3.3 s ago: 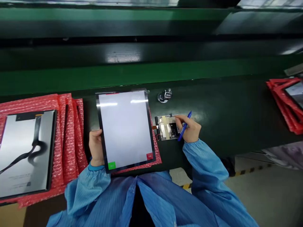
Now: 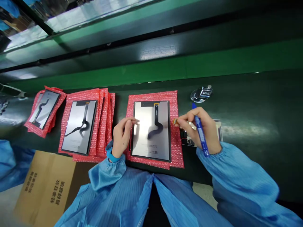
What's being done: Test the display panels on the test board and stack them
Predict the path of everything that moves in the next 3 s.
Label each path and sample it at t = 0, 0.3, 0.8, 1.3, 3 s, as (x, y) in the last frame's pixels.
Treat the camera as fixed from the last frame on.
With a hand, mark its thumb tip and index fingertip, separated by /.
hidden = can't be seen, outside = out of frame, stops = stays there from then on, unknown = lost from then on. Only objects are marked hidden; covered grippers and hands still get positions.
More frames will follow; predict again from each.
blue marker pen: (200, 131) (195, 130) (193, 129) (193, 130) (188, 160)
left hand: (133, 121)/(138, 124) (132, 126)/(131, 129) (132, 123)/(132, 126) (131, 123)/(131, 126) (118, 148)/(120, 138)
right hand: (175, 120)/(186, 123) (174, 120)/(182, 122) (173, 120)/(179, 121) (174, 121)/(179, 122) (175, 148)/(174, 142)

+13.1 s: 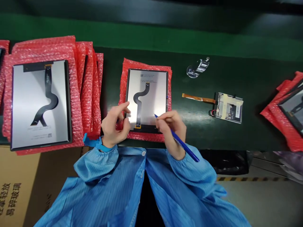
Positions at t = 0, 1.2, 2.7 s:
blue marker pen: (179, 140) (225, 101) (192, 99)
test board with orange ribbon cable: (229, 107) (229, 109) (200, 103)
left hand: (127, 118)/(130, 103) (147, 85)/(148, 81) (165, 88)/(159, 95)
right hand: (161, 118)/(160, 120) (205, 98)/(213, 95) (172, 90)/(184, 93)

